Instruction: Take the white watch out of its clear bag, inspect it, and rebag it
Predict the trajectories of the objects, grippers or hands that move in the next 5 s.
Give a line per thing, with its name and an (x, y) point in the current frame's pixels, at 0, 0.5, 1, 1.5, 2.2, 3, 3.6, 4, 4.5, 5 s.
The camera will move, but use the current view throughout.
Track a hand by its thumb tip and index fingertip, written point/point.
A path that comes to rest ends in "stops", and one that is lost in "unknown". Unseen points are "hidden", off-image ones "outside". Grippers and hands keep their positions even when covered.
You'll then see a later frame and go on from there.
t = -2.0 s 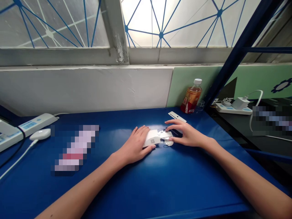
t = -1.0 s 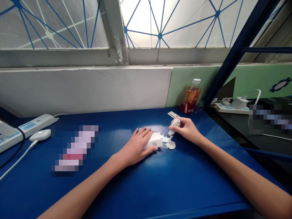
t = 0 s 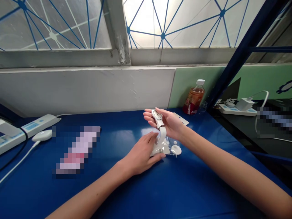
white wristwatch: (159, 122) (163, 123) (162, 127) (160, 131) (162, 131) (161, 131) (162, 130) (161, 129) (161, 130) (166, 132)
clear plastic bag with white card and round tag: (162, 147) (148, 139) stops
left hand: (165, 155)/(163, 136) (164, 144)/(170, 143) (166, 132)/(170, 134) (165, 132)/(172, 140) (166, 134)/(175, 144) (165, 135)/(175, 141) (164, 134)/(174, 140) (165, 134)/(173, 140) (165, 134)/(173, 142) (171, 136)/(176, 139)
right hand: (154, 110)/(146, 111) (162, 109)/(153, 108) (163, 108)/(153, 110) (157, 116)/(148, 115) (157, 116)/(148, 118) (159, 113)/(147, 118) (160, 112)/(148, 117) (162, 110)/(148, 116) (164, 110)/(148, 117) (160, 108)/(162, 114)

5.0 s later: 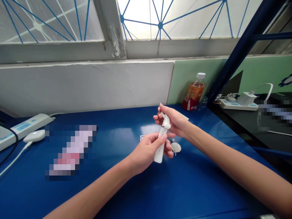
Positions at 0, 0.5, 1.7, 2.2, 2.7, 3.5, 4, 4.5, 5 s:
white wristwatch: (164, 130) (164, 129) (161, 128) (161, 128) (161, 128) (161, 128) (161, 122) (159, 125) (160, 126)
left hand: (170, 134)/(175, 137) (169, 137)/(180, 141) (165, 136)/(175, 140) (165, 136)/(174, 140) (167, 137)/(174, 140) (165, 135)/(174, 139) (166, 133)/(170, 132) (164, 132)/(170, 136) (162, 133)/(170, 138)
right hand: (158, 104)/(160, 111) (155, 112)/(146, 110) (157, 110)/(145, 112) (158, 109)/(145, 113) (159, 107)/(145, 113) (160, 108)/(149, 110) (158, 111)/(149, 111) (159, 107)/(145, 115) (162, 105)/(147, 115)

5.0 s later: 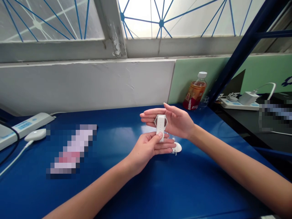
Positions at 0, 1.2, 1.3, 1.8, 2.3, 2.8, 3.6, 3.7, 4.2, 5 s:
white wristwatch: (161, 125) (174, 126) (176, 127) (172, 131) (169, 135) (166, 135) (163, 137) (163, 137) hidden hidden
clear plastic bag with white card and round tag: (168, 150) (160, 144) (161, 144) (160, 138) stops
left hand: (163, 132)/(170, 138) (165, 151)/(160, 130) (165, 155)/(161, 133) (160, 144)/(161, 131) (161, 146)/(161, 134) (161, 147)/(162, 135) (161, 146)/(162, 135) (161, 146)/(162, 135) (161, 146)/(161, 134) (162, 148)/(159, 131)
right hand: (162, 104)/(147, 114) (178, 121)/(176, 119) (178, 121)/(176, 120) (176, 127)/(175, 126) (174, 137)/(170, 134) (171, 138)/(168, 135) (173, 133)/(167, 134) (174, 133)/(167, 133) (169, 137)/(162, 131) (168, 143)/(163, 137)

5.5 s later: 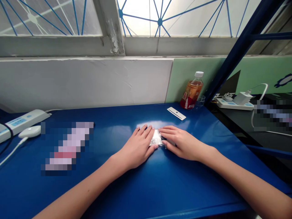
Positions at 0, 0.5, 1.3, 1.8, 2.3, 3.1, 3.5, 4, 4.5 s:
white wristwatch: hidden hidden hidden hidden hidden (163, 127) (164, 137) (160, 141) (158, 138)
clear plastic bag with white card and round tag: (156, 138) (157, 138) (157, 140) (157, 138) (159, 139) (158, 129) (163, 141) (162, 145) (159, 141)
left hand: (157, 146)/(155, 131) (157, 145)/(155, 130) (157, 145)/(157, 131) (158, 145)/(156, 131) (159, 147)/(159, 132) (149, 133)/(154, 122) (160, 148)/(157, 122) (162, 163)/(159, 130) (160, 160)/(157, 127)
right hand: (164, 143)/(157, 137) (160, 149)/(157, 135) (160, 149)/(159, 144) (164, 137)/(158, 137) (167, 133)/(159, 131) (174, 123)/(171, 122) (166, 125)/(166, 129) (165, 134)/(161, 129) (166, 158)/(158, 126)

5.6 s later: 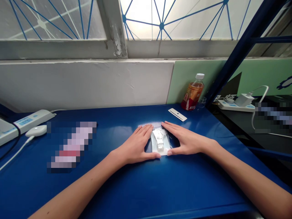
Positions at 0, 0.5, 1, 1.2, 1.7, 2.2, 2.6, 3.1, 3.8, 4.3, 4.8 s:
clear plastic bag with white card and round tag: (160, 141) (160, 141) (158, 138) (158, 138) (158, 138) (158, 138) (158, 138) (158, 138) (158, 138) (158, 137) (159, 132)
left hand: (161, 158)/(157, 128) (159, 156)/(155, 127) (156, 145)/(153, 129) (155, 151)/(153, 129) (153, 150)/(150, 129) (153, 150)/(150, 128) (153, 150)/(150, 128) (153, 150)/(150, 128) (153, 150)/(151, 128) (152, 150)/(156, 129) (151, 141)/(154, 127)
right hand: (169, 156)/(162, 125) (167, 149)/(160, 127) (167, 142)/(163, 127) (167, 143)/(164, 128) (168, 148)/(161, 125) (168, 149)/(161, 125) (169, 149)/(162, 124) (169, 149)/(162, 125) (170, 150)/(162, 125) (170, 150)/(163, 125) (170, 137)/(161, 130)

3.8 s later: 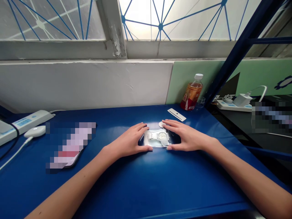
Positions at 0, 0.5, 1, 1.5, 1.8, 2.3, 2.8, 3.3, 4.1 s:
left hand: (152, 150)/(150, 129) (152, 150)/(155, 129) (150, 141)/(154, 127) (152, 137)/(154, 130) (155, 152)/(155, 129) (156, 150)/(152, 129) (156, 152)/(153, 128) (155, 149)/(153, 129) (154, 149)/(153, 130)
right hand: (169, 150)/(161, 126) (169, 150)/(162, 125) (169, 137)/(160, 130) (166, 132)/(165, 129) (166, 132)/(165, 131) (164, 147)/(158, 127) (164, 147)/(159, 126) (165, 144)/(159, 127) (169, 137)/(158, 130)

